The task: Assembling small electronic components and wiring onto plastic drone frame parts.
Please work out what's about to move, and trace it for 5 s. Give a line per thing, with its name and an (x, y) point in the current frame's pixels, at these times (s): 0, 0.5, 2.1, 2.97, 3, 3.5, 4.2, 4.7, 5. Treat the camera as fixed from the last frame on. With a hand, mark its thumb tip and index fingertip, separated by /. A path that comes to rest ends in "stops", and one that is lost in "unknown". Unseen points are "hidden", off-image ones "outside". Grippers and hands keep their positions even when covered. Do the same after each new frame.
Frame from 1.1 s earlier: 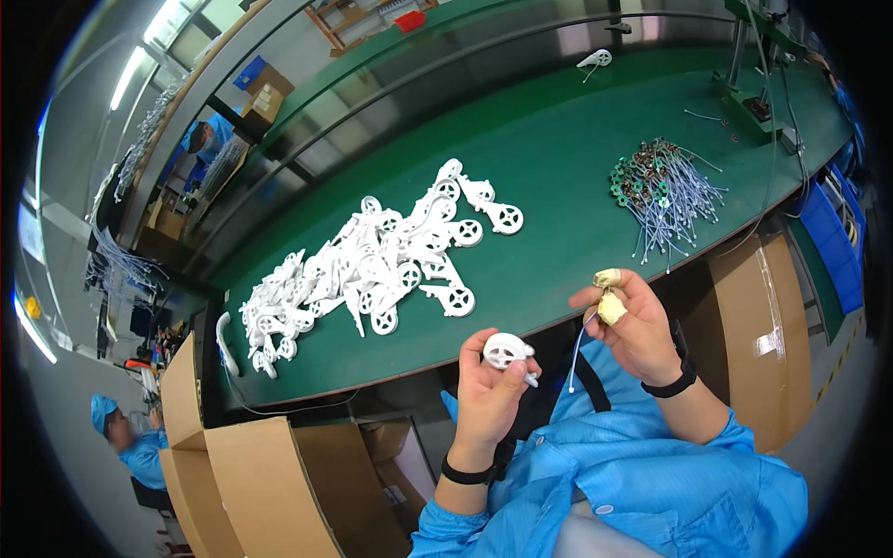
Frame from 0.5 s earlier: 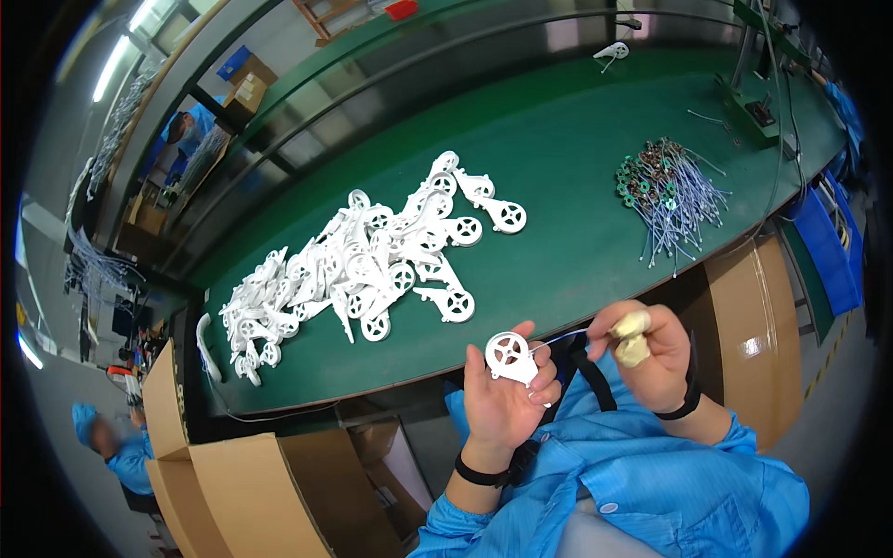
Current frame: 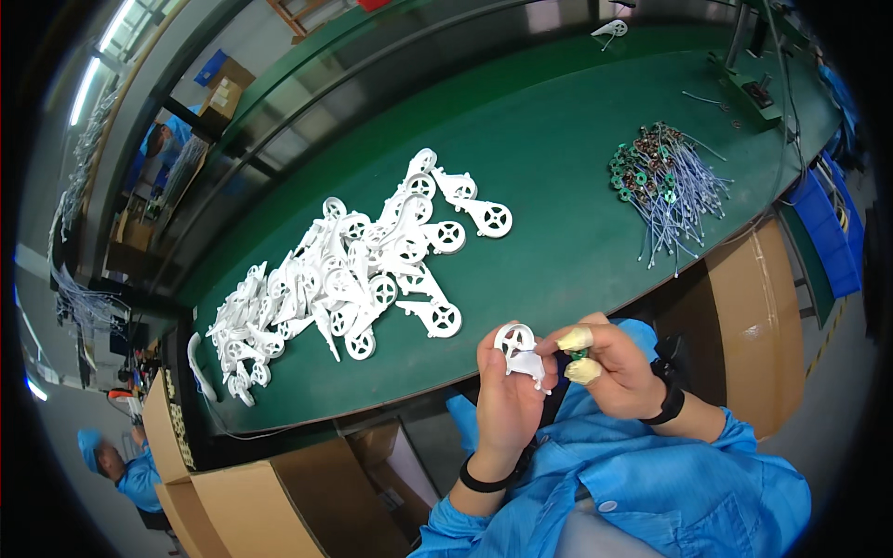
white plastic drone arm: (519, 350) (521, 356) (527, 351) (534, 351) (534, 352) (525, 357) (536, 335) (551, 154) (577, 56)
small motor stator with green board and wire: (576, 354) (559, 336) (539, 351) (530, 347) (530, 347) (524, 344) hidden hidden hidden
left hand: (489, 352)/(517, 320) (501, 364)/(517, 325) (523, 372)/(518, 323) (541, 363)/(532, 328) (540, 363)/(533, 328) (479, 348)/(545, 327) (539, 351)/(517, 311) (459, 342)/(468, 310) (446, 342)/(438, 314)
right hand: (570, 366)/(548, 347) (563, 357)/(566, 312) (546, 359)/(538, 341) (562, 353)/(546, 344) (562, 353)/(546, 344) (556, 355)/(544, 333) (539, 343)/(537, 331) (551, 146)/(552, 133) (668, 87)/(666, 77)

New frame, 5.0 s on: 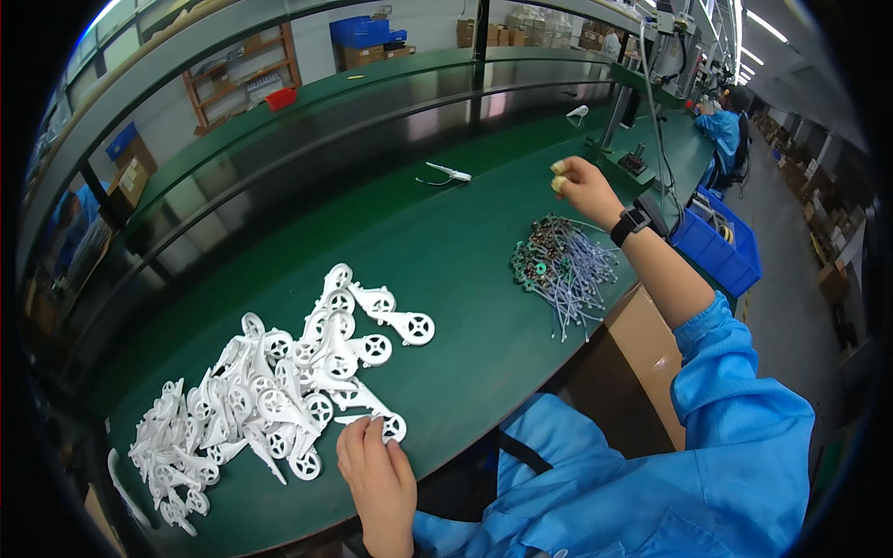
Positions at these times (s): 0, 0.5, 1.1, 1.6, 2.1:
white plastic drone arm: (386, 425) (400, 433) (395, 439) (413, 440) (404, 452)
small motor stator with green board and wire: hidden hidden (597, 210) (626, 222) (638, 226)
left hand: (393, 449)/(379, 424) (415, 452)/(391, 424) (414, 446)/(379, 428) (391, 445)/(406, 423) (369, 456)/(406, 430)
right hand: (556, 183)/(553, 174) (572, 218)/(561, 202) (598, 207)/(592, 204) (628, 227)/(623, 213) (646, 230)/(637, 213)

